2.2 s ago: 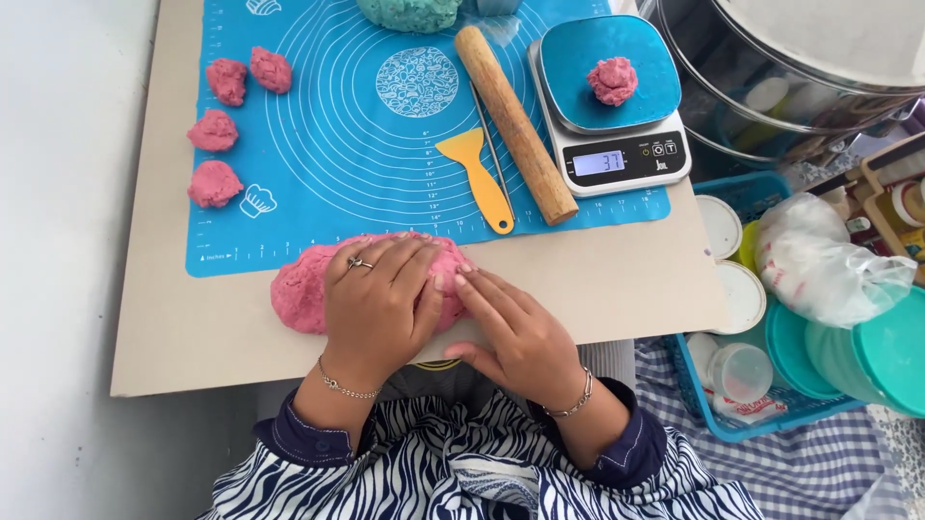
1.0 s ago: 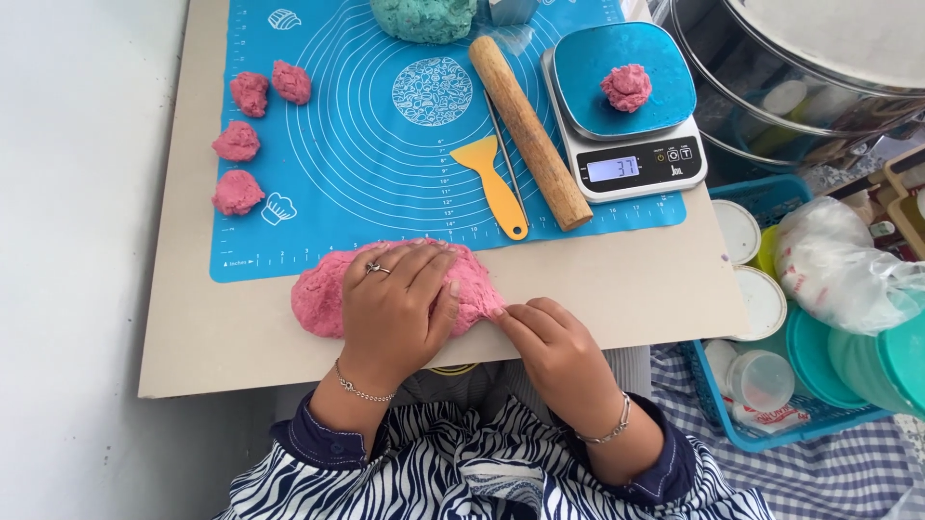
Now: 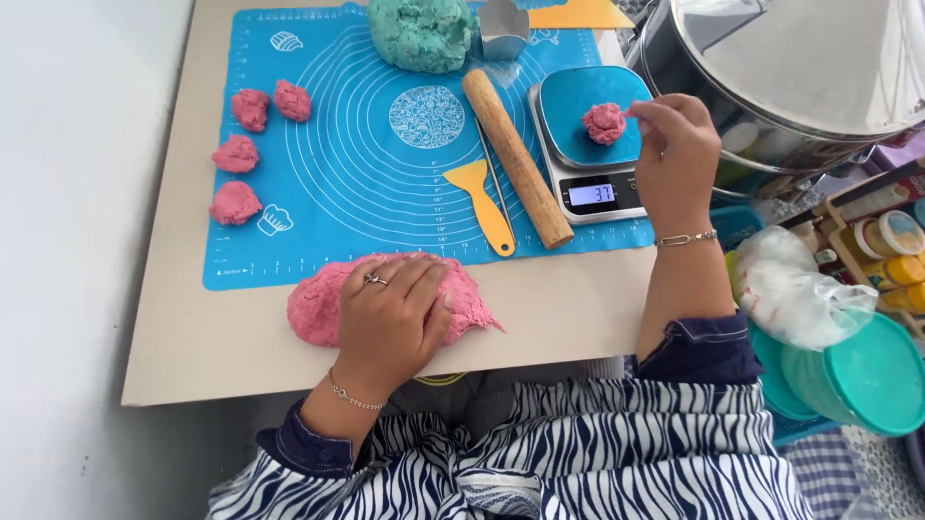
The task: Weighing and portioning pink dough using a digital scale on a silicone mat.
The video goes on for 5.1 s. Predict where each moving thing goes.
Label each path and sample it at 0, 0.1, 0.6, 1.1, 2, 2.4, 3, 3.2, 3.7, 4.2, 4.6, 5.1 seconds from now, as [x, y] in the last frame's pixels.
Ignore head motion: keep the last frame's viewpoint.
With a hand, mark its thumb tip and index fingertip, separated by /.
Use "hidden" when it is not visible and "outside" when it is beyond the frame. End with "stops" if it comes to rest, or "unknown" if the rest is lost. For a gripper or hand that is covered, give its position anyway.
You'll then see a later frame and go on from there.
pink dough ball: [604, 123] [604, 123] [604, 123] [604, 123] [604, 123] [604, 123] [598, 130] [647, 115] [488, 215] [428, 246] [296, 139] [287, 156]
left hand: [444, 294]/[446, 268] [444, 292]/[448, 267] [452, 274]/[447, 249] [444, 276]/[449, 268] [444, 282]/[449, 267] [444, 279]/[449, 267] [476, 266]/[471, 250] [472, 269]/[471, 250] [477, 219]/[458, 158] [439, 246]/[440, 206] [347, 173]/[323, 97] [312, 151]/[315, 124]
right hand: [650, 114]/[630, 108] [648, 133]/[614, 118] [617, 159]/[600, 114] [667, 147]/[660, 149] [647, 146]/[646, 149] [619, 125]/[624, 101] [598, 125]/[586, 115] [633, 111]/[644, 86] [490, 232]/[508, 159] [445, 265]/[443, 217] [323, 158]/[301, 104] [323, 167]/[309, 122]

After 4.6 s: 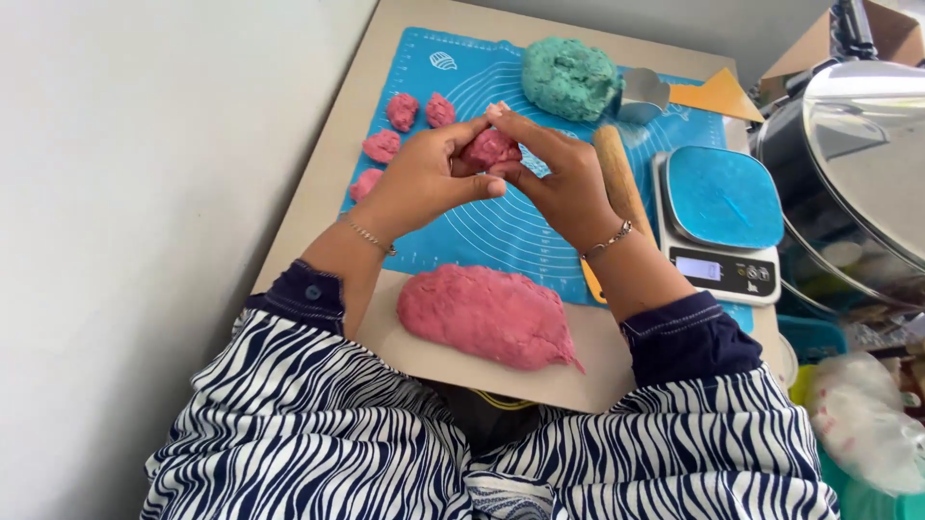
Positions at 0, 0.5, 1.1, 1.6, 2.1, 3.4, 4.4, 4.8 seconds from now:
pink dough ball: [491, 149] [459, 166] [460, 170] [469, 188] [445, 166] [467, 176] [436, 162] [432, 167]
left hand: [508, 188]/[501, 119] [465, 161]/[474, 139] [469, 181]/[473, 143] [466, 202]/[481, 165] [450, 157]/[461, 138] [473, 170]/[482, 158] [434, 134]/[452, 154] [442, 133]/[442, 171]
right hand: [489, 169]/[493, 121] [473, 177]/[475, 136] [470, 191]/[476, 151] [473, 195]/[465, 174] [469, 197]/[473, 150] [469, 195]/[483, 158] [470, 189]/[487, 161] [473, 189]/[480, 167]

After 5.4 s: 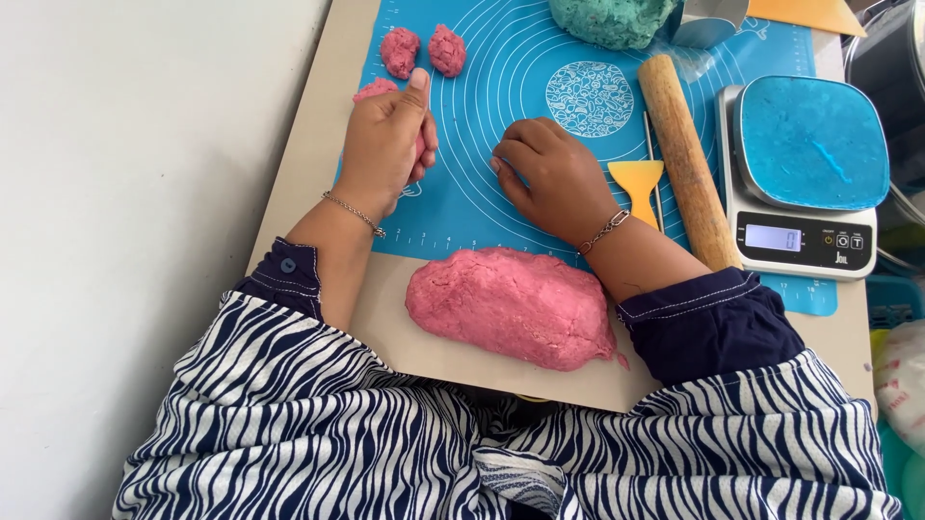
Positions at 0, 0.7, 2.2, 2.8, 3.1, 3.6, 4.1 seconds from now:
pink dough ball: [416, 140] [403, 106] [438, 114] [454, 134] [460, 128] [446, 124] [435, 119]
left hand: [422, 69]/[431, 148] [391, 59]/[421, 81] [434, 86]/[456, 82] [486, 160]/[471, 100] [462, 142]/[476, 92] [460, 124]/[468, 101] [464, 125]/[457, 101]
right hand: [494, 162]/[494, 154] [496, 162]/[495, 155] [487, 173]/[481, 152] [490, 171]/[486, 133] [489, 172]/[482, 107] [488, 177]/[469, 119] [491, 173]/[469, 121]

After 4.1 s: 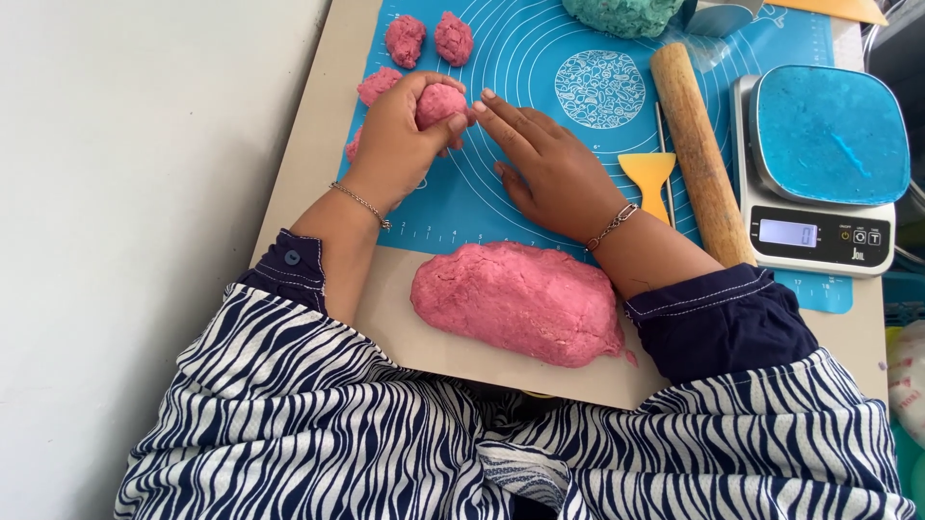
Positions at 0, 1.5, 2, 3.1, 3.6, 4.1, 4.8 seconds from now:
pink dough ball: [441, 108] [451, 113] [381, 71] [365, 40] [448, 87] [452, 96] [452, 96]
left hand: [471, 116]/[463, 90] [440, 73]/[474, 80] [407, 59]/[387, 50] [378, 52]/[348, 12] [444, 81]/[439, 52] [430, 86]/[449, 55] [450, 124]/[466, 86]
right hand: [497, 165]/[475, 111] [495, 169]/[479, 111] [494, 171]/[476, 114] [506, 152]/[499, 94] [501, 159]/[490, 107] [502, 159]/[490, 110] [500, 147]/[496, 125]

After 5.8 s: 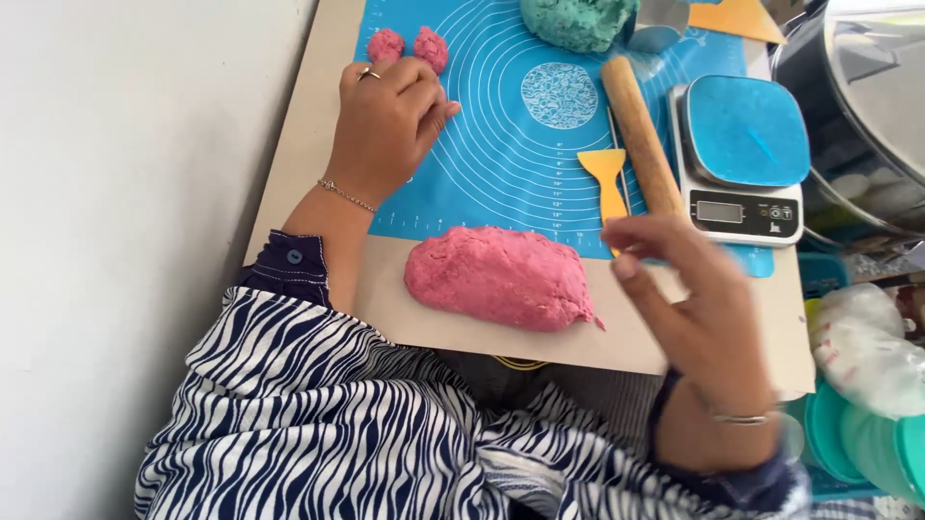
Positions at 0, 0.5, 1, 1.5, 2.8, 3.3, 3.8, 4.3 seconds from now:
left hand: [457, 102]/[437, 110] [557, 279]/[553, 225] [559, 272]/[550, 241] [555, 275]/[550, 243] [557, 279]/[551, 245] [554, 278]/[550, 245] [555, 278]/[549, 247] [587, 286]/[571, 238]
right hand: [619, 259]/[607, 234] [608, 341]/[626, 274] [601, 321]/[607, 319] [631, 292]/[631, 297] [625, 282]/[625, 270] [539, 341]/[575, 250] [528, 345]/[574, 245] [539, 331]/[571, 250]

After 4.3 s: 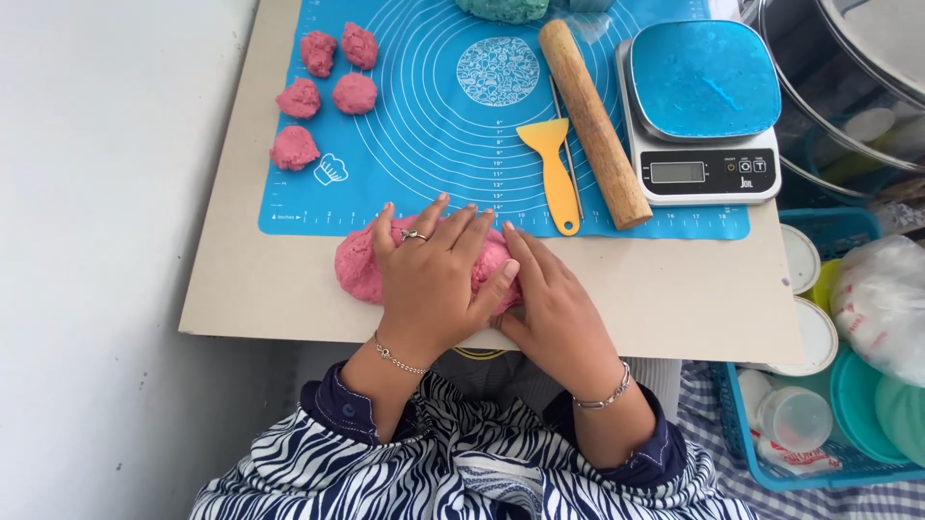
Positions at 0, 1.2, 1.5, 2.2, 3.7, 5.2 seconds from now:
small ragged pink dough piece: hidden hidden hidden hidden [615, 284] [723, 82]
left hand: [508, 265]/[492, 217] [488, 239]/[482, 236] [488, 242]/[484, 237] [493, 242]/[484, 239] [488, 244]/[480, 237] [531, 265]/[519, 240]
right hand: [481, 317]/[503, 230] [482, 318]/[509, 231] [514, 295]/[511, 259] [558, 317]/[544, 306] [632, 285]/[633, 273] [506, 304]/[517, 252]

